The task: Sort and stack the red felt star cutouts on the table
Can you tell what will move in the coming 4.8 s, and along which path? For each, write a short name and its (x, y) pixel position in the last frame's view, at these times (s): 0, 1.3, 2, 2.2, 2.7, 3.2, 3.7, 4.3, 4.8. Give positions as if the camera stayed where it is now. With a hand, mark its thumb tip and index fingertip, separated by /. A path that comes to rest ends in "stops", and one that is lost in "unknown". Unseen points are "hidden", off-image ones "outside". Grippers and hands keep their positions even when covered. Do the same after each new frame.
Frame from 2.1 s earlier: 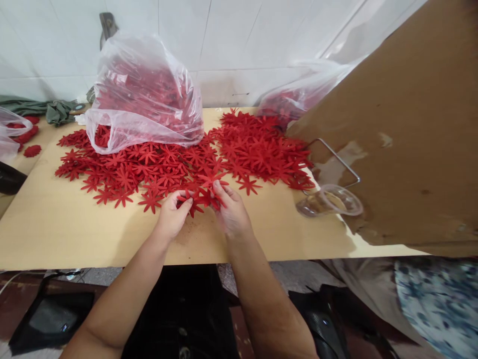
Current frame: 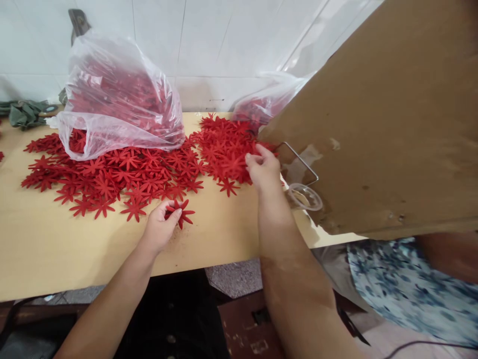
stack of red felt stars: (180, 213) (255, 224) (302, 253) (282, 239) (204, 216) (179, 207) (178, 206) (177, 208) (171, 204)
left hand: (183, 210)/(181, 206) (256, 202)/(262, 203) (346, 199)/(331, 199) (302, 192)/(287, 209) (201, 212)/(201, 215) (173, 201)/(172, 211) (179, 207)/(182, 205) (180, 204)/(179, 199) (170, 196)/(169, 197)
right hand: (247, 153)/(253, 147) (266, 220)/(261, 221) (314, 251)/(307, 249) (285, 235)/(285, 234) (216, 211)/(208, 211) (176, 208)/(179, 204) (182, 200)/(184, 201) (178, 203)/(177, 205) (162, 215)/(166, 204)

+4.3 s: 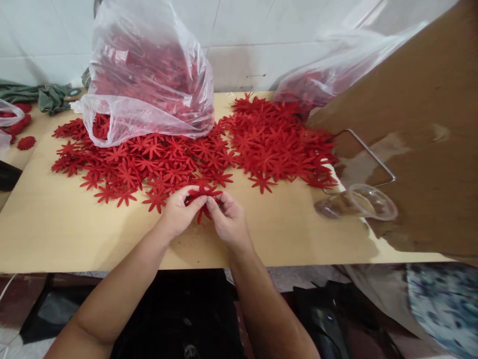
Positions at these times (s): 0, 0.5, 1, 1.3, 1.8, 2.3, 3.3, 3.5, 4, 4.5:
left hand: (207, 197)/(206, 192) (196, 188)/(194, 189) (198, 188)/(195, 191) (200, 190)/(198, 193) (197, 186)/(194, 194) (202, 196)/(201, 198) (203, 193)/(202, 189) (207, 201)/(207, 189) (204, 197)/(203, 197) (206, 203)/(207, 195)
right hand: (206, 198)/(204, 199) (187, 209)/(190, 196) (191, 211)/(195, 196) (193, 206)/(197, 195) (197, 207)/(200, 201) (205, 203)/(206, 200) (204, 202)/(208, 196) (213, 198)/(217, 196) (211, 198)/(213, 194) (214, 196)/(215, 194)

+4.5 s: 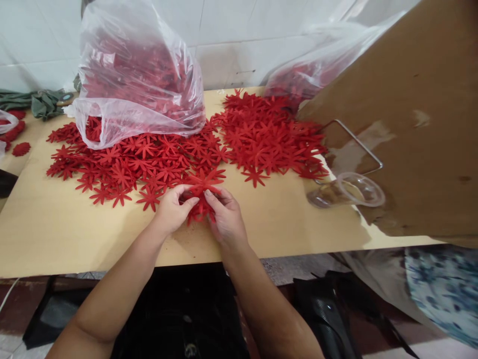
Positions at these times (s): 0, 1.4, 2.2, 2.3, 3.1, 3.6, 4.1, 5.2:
stack of red felt stars: (202, 194) (199, 192) (228, 169) (251, 156) (290, 132) (288, 135) (288, 140) (272, 156)
left hand: (198, 199)/(199, 192) (195, 193)/(195, 190) (224, 177)/(212, 187) (241, 167)/(229, 178) (288, 140)/(280, 149) (272, 140)/(272, 140) (277, 147)/(284, 141) (264, 162)/(268, 149)
right hand: (206, 192)/(206, 190) (207, 185)/(205, 189) (230, 165)/(228, 165) (251, 154)/(249, 155) (301, 118)/(300, 128) (315, 106)/(315, 113) (323, 102)/(311, 113) (289, 142)/(300, 125)

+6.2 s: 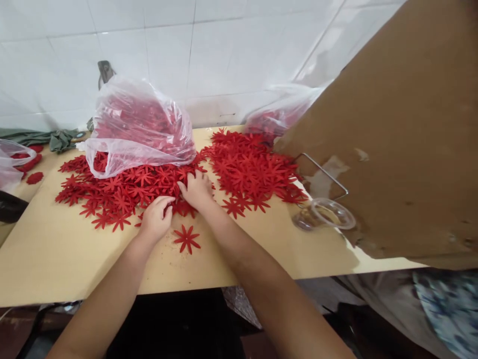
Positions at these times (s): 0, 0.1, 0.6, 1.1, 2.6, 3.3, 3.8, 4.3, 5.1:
thick bundle of red felt stars: (178, 201) (178, 201) (174, 195) (177, 192) (174, 212) (179, 215) (191, 218) (183, 229) (156, 227)
left hand: (170, 205)/(177, 198) (170, 206)/(176, 198) (167, 198)/(171, 192) (174, 185)/(175, 180) (166, 199)/(174, 188) (164, 199)/(173, 185) (174, 199)/(176, 184) (162, 202)/(170, 185) (146, 197)/(161, 178)
right hand: (182, 181)/(189, 176) (180, 185)/(185, 180) (179, 178)/(177, 172) (202, 165)/(197, 166) (172, 197)/(159, 186) (177, 203)/(167, 191) (192, 195)/(168, 190) unknown

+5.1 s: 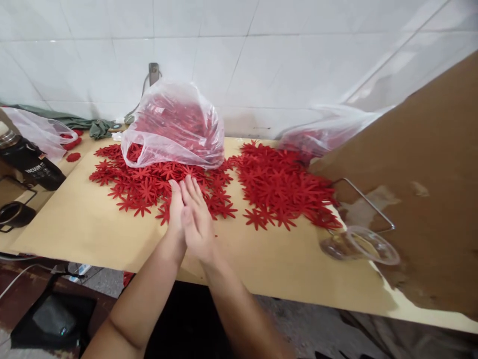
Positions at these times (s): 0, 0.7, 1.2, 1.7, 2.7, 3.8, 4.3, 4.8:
thick bundle of red felt stars: (184, 211) (198, 207) (191, 202) (189, 203) (190, 200) (202, 217) (206, 213) (210, 211)
left hand: (177, 184)/(193, 170) (184, 184)/(206, 171) (182, 185)/(197, 175) (187, 188)/(196, 181) (188, 180)/(185, 172) (204, 191)/(213, 179) (209, 190)/(220, 180) (206, 187)/(221, 175)
right hand: (189, 201)/(184, 175) (203, 177)/(189, 163) (195, 173)/(177, 165) (196, 173)/(184, 159) (207, 185)/(189, 184) (202, 209)/(200, 182) (208, 210)/(204, 180) (212, 207)/(212, 182)

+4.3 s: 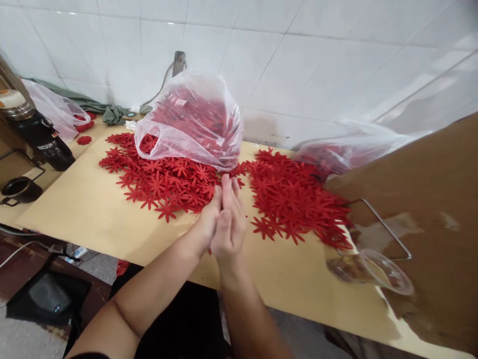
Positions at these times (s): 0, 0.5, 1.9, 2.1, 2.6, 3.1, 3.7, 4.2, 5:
thick bundle of red felt stars: (220, 214) (224, 213) (237, 211) (231, 210) (208, 206) (214, 198) (220, 191) (213, 183) (221, 191)
left hand: (226, 192)/(238, 183) (223, 188)/(240, 177) (234, 195)/(227, 174) (224, 187)/(224, 172) (204, 179)/(216, 166) (214, 192)/(215, 185) (230, 193)/(226, 185) (221, 185)/(214, 182) (222, 193)/(220, 189)
right hand: (226, 212)/(226, 181) (229, 210)/(232, 183) (256, 190)/(222, 173) (245, 199)/(224, 177) (219, 204)/(213, 177) (228, 184)/(213, 179) (233, 182)/(223, 180) (355, 227)/(360, 224) (233, 202)/(236, 194)

